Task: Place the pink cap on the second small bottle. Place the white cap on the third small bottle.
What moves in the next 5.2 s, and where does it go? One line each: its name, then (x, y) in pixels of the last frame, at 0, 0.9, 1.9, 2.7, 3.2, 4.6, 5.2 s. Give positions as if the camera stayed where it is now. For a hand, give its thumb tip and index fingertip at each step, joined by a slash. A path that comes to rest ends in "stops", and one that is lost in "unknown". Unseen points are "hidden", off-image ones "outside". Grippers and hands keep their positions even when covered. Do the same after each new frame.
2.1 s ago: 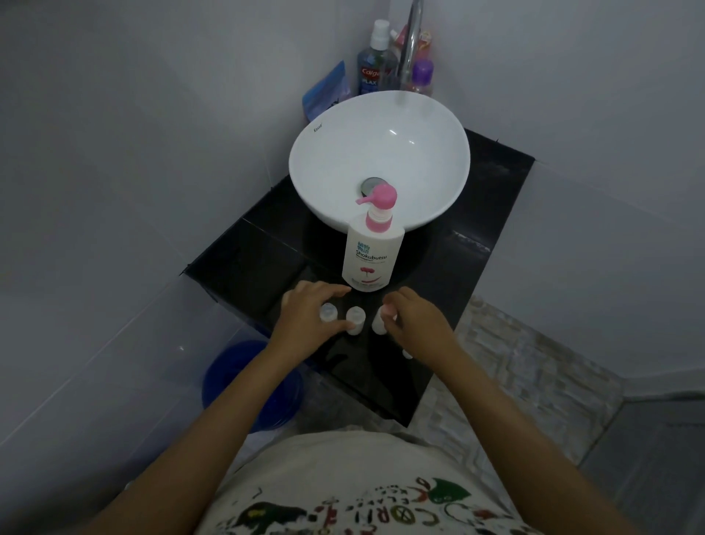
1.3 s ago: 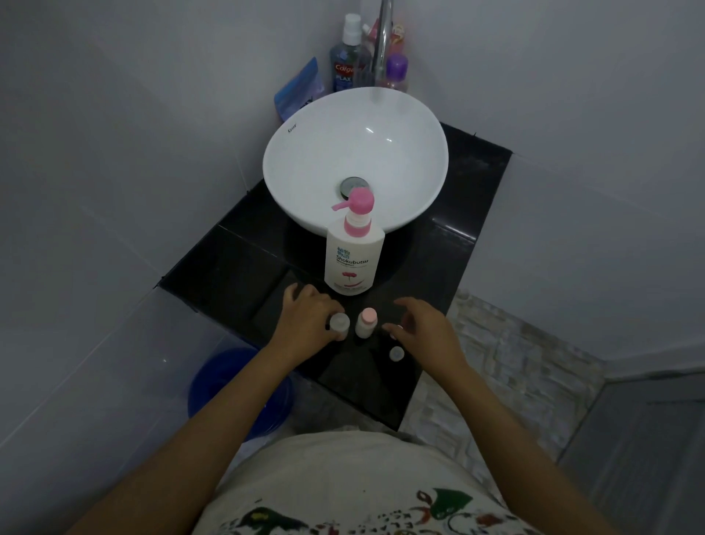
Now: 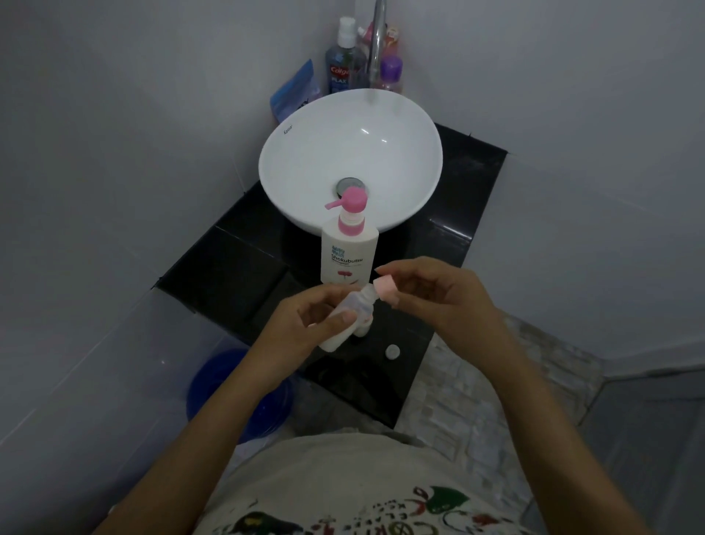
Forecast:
small translucent bottle: (346, 319) (345, 333) (345, 337) (343, 335) (342, 337) (333, 325) (333, 325)
pink screw cap: (386, 288) (388, 322) (390, 324) (388, 324) (380, 324) (334, 311) (334, 311)
small translucent bottle: (301, 332) (301, 332) (301, 332) (301, 332) (301, 332) (307, 321) (284, 305)
left hand: (355, 314)/(363, 287) (362, 334)/(367, 310) (362, 335)/(370, 309) (361, 336)/(369, 311) (357, 348)/(356, 309) (311, 333)/(308, 311) (289, 316)/(285, 287)
right hand: (389, 296)/(379, 270) (385, 320)/(382, 321) (395, 319)/(385, 307) (389, 323)/(378, 315) (380, 323)/(374, 313) (390, 330)/(397, 311) (391, 343)/(397, 351)

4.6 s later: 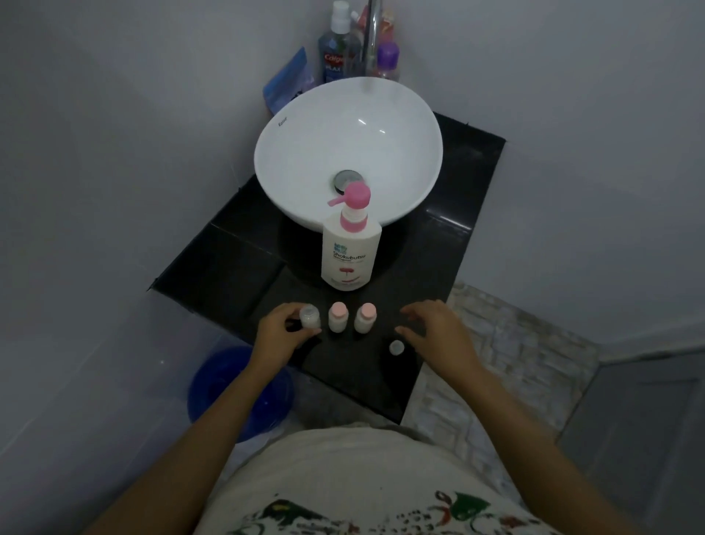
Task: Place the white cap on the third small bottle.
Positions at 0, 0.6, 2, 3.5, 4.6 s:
small translucent bottle: (311, 320) (291, 306) (355, 312) (344, 305) (343, 303)
white screw cap: (397, 347) (397, 347) (409, 308) (394, 295) (387, 286)
left hand: (314, 331)/(311, 309) (294, 317)/(288, 287) (354, 313)/(364, 288) (340, 300)/(356, 284) (345, 300)/(355, 280)
right hand: (395, 326)/(401, 307) (395, 339)/(401, 347) (406, 319)/(399, 288) (392, 302)/(382, 283) (386, 281)/(376, 278)

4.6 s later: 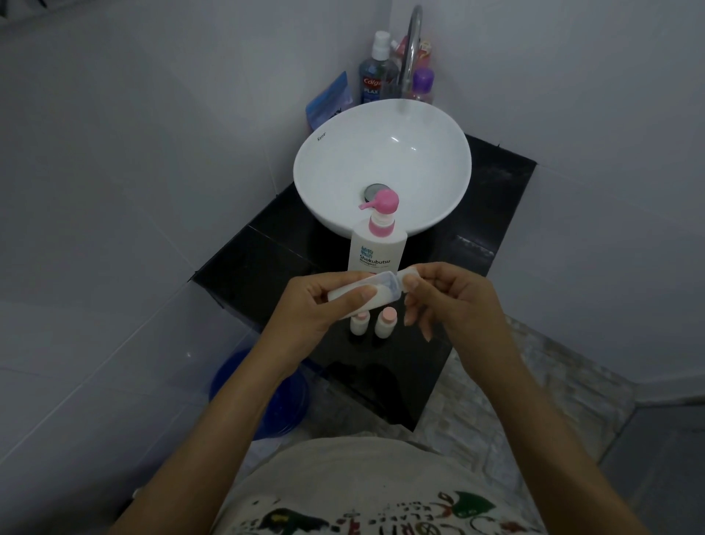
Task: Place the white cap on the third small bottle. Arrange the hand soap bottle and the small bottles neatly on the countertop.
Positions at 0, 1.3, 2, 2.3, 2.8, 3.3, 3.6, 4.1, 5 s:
small translucent bottle: (367, 293) (334, 299) (336, 315) stops
white screw cap: (409, 279) (339, 282) (337, 306) stops
white soap bottle with pink pump: (377, 253) (377, 253) (377, 253) (377, 253) (375, 254) (285, 219) (217, 214) (208, 220) (208, 221)
left hand: (369, 290)/(380, 273) (339, 310)/(337, 286) (337, 326)/(339, 308) (314, 307)/(331, 277) (359, 271)/(363, 244) (283, 242)/(269, 214) (222, 232)/(199, 219) (212, 238)/(193, 230) (341, 324)/(341, 289)
right hand: (408, 277)/(399, 275) (409, 275)/(404, 266) (409, 281)/(408, 274) (413, 270)/(416, 258) (389, 269)/(390, 253) (311, 228)/(306, 219) (242, 219)/(231, 206) (234, 219)/(219, 208) (352, 320)/(364, 292)

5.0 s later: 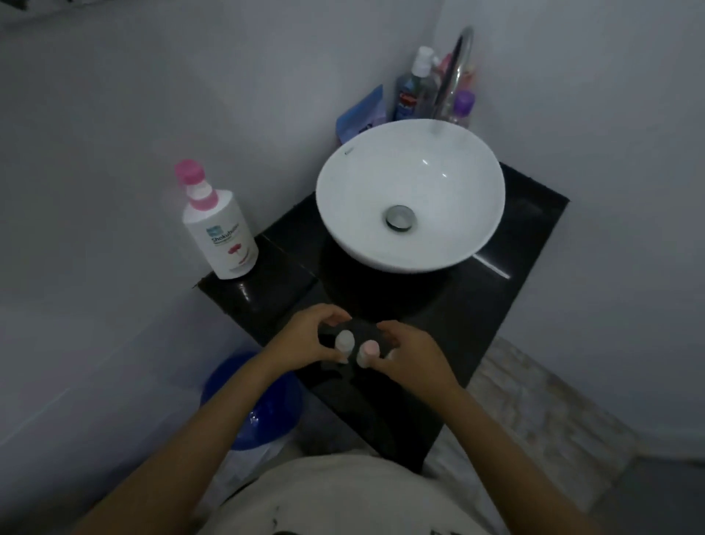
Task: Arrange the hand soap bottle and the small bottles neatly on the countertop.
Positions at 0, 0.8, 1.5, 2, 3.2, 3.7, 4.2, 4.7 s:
small bottle with pink cap: (394, 362) (394, 362) (394, 362) (394, 362) (392, 357) (295, 263) (274, 255) (271, 256)
small translucent bottle: (367, 355) (339, 321) (259, 271) stops
pink screw cap: (371, 349) (347, 311) (255, 259) stops
small translucent bottle: (344, 347) (305, 322) (241, 286) stops
white screw cap: (345, 340) (301, 311) (233, 275) stops
left hand: (348, 360)/(353, 322) (309, 331)/(308, 308) (243, 289)/(232, 275) (252, 291)/(234, 275) (323, 382)/(331, 356) (330, 379)/(335, 353) (328, 372)/(334, 348) (328, 372)/(335, 348)
right hand: (362, 359)/(377, 327) (341, 326)/(344, 310) (257, 270)/(258, 265) (257, 272)/(256, 260) (391, 359)/(399, 349) (297, 271)/(297, 257) (278, 254)/(277, 247) (278, 259)/(275, 251)

